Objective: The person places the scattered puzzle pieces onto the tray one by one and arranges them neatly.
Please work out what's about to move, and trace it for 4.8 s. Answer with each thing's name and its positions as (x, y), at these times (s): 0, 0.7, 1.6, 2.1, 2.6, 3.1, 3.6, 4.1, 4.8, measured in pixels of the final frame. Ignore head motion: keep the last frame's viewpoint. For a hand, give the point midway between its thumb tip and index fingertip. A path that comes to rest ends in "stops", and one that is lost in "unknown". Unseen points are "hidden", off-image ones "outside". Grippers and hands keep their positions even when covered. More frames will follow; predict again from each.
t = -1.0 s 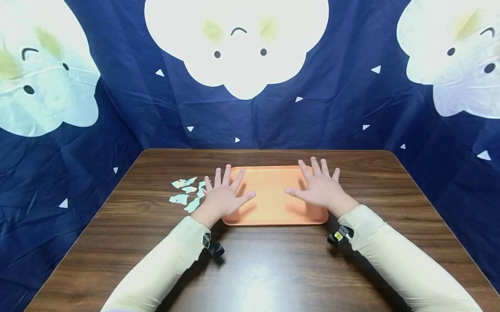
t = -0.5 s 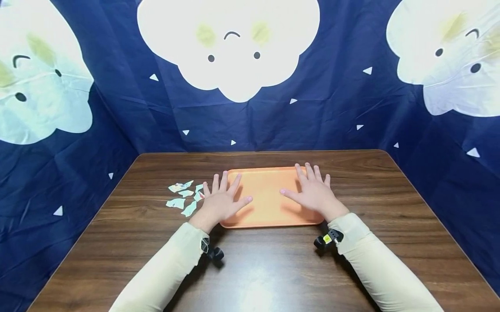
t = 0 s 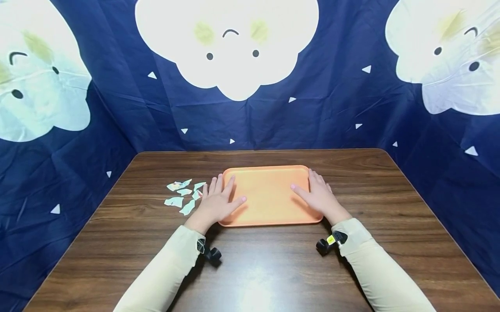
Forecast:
left hand: (232, 187) (232, 192) (223, 184) (198, 177) (176, 179) (166, 185) stops

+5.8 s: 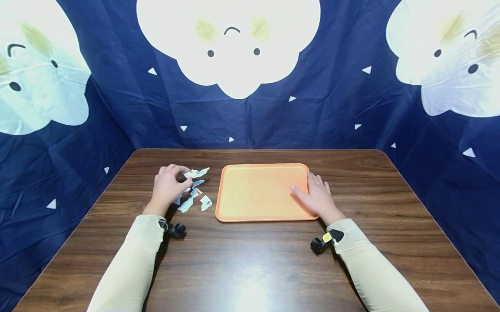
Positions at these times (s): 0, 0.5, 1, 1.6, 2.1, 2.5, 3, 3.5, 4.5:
pale green puzzle piece with colorful print: (196, 173) (205, 171) (216, 171) (228, 171) (238, 171) (243, 172) (243, 176) stops
left hand: (181, 176) (191, 174) (202, 173) (215, 173) (224, 172) (230, 173) (230, 179) stops

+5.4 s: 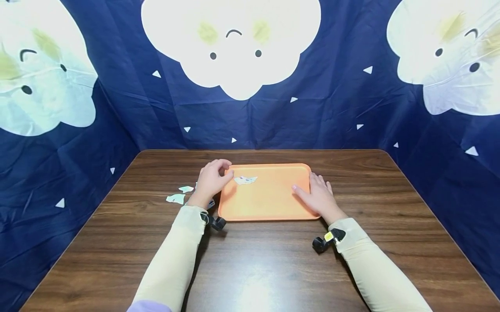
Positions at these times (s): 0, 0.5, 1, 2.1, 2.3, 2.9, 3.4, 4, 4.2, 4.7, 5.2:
wide pale green puzzle piece: (176, 198) (176, 198) (176, 198) (176, 198) (176, 198) (177, 198) (178, 198) (181, 192) (182, 190) (191, 186) (200, 184)
left hand: (224, 168) (205, 167) (181, 175) (164, 194) (165, 198) (166, 200) (167, 200) (168, 194) (170, 192) (179, 187) (190, 185)

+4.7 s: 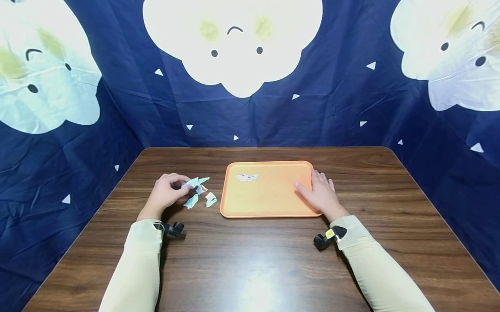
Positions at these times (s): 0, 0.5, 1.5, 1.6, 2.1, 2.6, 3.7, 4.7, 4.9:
wide pale green puzzle piece: (191, 183) (201, 181) (220, 178) (222, 178) (234, 176) (244, 175) (265, 177) stops
left hand: (181, 185) (192, 182) (212, 179) (214, 179) (226, 177) (237, 177) (259, 178) (262, 178) (263, 178)

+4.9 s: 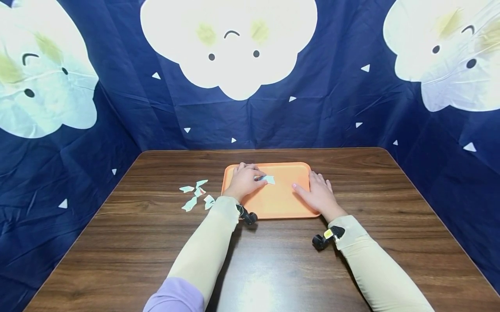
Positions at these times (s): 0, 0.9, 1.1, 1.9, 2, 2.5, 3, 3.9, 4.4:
left hand: (261, 180) (255, 171) (251, 169) (223, 171) (220, 172) (207, 175) (193, 177) (180, 184) (179, 184)

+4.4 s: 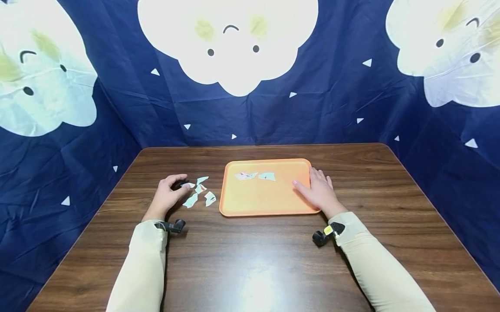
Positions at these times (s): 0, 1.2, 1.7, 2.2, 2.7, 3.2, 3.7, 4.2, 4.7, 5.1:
elongated pale green puzzle piece: (191, 200) (191, 200) (191, 200) (191, 200) (191, 200) (192, 198) (201, 190) (218, 183) (236, 177) (249, 173)
left hand: (180, 182) (179, 186) (178, 186) (180, 187) (187, 200) (187, 199) (195, 190) (214, 183) (231, 178) (245, 174)

